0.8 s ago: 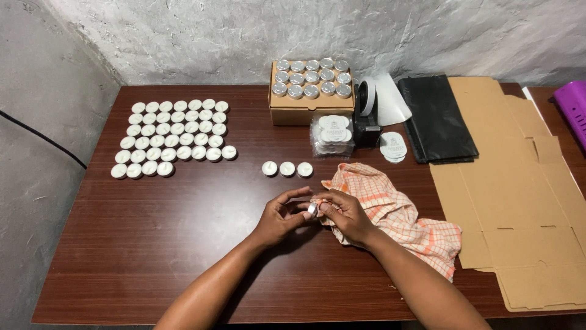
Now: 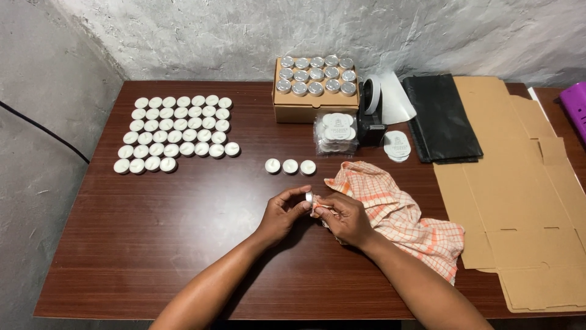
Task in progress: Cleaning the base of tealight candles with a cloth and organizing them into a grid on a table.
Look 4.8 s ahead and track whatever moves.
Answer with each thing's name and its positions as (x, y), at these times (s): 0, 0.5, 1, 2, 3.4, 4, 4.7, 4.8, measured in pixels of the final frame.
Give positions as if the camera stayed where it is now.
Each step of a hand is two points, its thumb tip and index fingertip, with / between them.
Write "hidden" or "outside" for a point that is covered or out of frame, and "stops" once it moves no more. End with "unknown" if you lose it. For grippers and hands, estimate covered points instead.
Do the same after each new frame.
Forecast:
white tealight candle in metal cup: (309, 199) (316, 204) (311, 202) (310, 200) (308, 197) (267, 169) (254, 166) (254, 167)
left hand: (309, 203)/(308, 186) (315, 209)/(314, 192) (309, 206)/(313, 188) (311, 204)/(307, 191) (309, 201)/(307, 184) (272, 177)/(264, 161) (258, 173)/(248, 149) (259, 175)/(248, 149)
right hand: (316, 210)/(316, 203) (322, 201)/(316, 193) (322, 200)/(313, 192) (313, 212)/(318, 204) (314, 210)/(314, 198) (322, 203)/(322, 194) (330, 201)/(330, 196) (332, 200)/(333, 195)

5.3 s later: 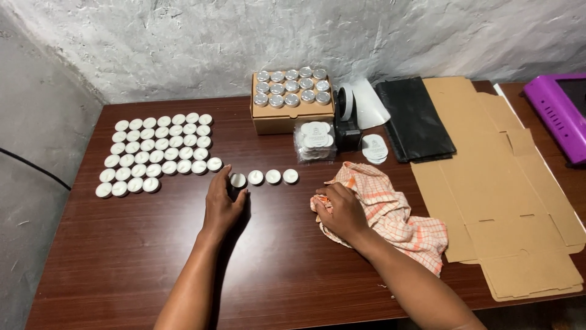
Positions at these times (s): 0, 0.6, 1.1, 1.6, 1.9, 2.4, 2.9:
orange and white checked cloth: (385, 211) (373, 225) stops
clear plastic bag: (369, 104) (369, 104) (369, 104) (369, 104) (367, 105) (369, 108) (381, 135)
left hand: (244, 191)/(229, 166) (250, 203)/(241, 208) (253, 207)/(241, 214) stops
right hand: (316, 202)/(317, 194) (342, 181)/(339, 178) (362, 197)/(362, 201) (377, 122)/(389, 117) (380, 112)/(384, 112) (384, 121)/(383, 125) (403, 123)/(403, 123)

